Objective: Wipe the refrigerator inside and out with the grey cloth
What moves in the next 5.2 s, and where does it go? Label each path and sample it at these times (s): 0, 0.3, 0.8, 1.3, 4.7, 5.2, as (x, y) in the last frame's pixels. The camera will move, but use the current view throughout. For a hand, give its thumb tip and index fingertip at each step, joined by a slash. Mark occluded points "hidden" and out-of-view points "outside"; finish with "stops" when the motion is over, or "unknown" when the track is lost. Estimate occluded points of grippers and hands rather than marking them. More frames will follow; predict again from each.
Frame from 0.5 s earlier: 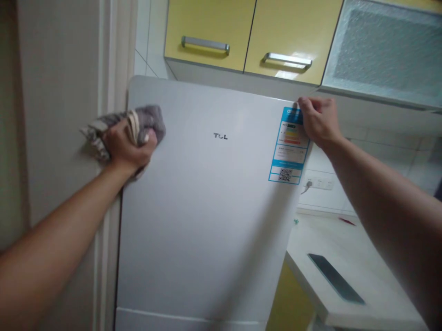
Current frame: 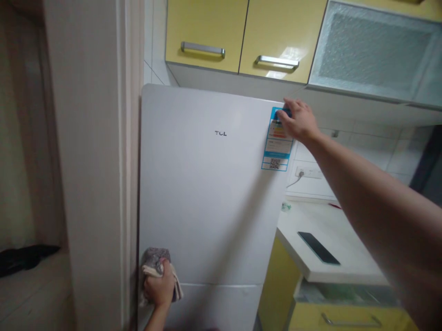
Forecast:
grey patterned cloth: (159, 269) (193, 205) (259, 240) (169, 261) hidden hidden
white upper refrigerator door: (207, 188) (207, 188) (207, 188) (207, 188) outside outside
left hand: (170, 256)/(170, 273) (211, 200)/(203, 206) (267, 257)/(273, 252) (169, 272)/(178, 275) outside outside

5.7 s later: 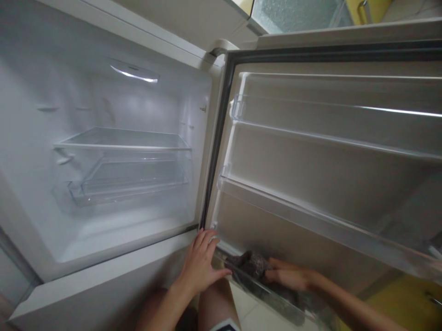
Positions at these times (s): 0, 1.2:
left hand: (229, 271)/(221, 240) (223, 295)/(224, 277)

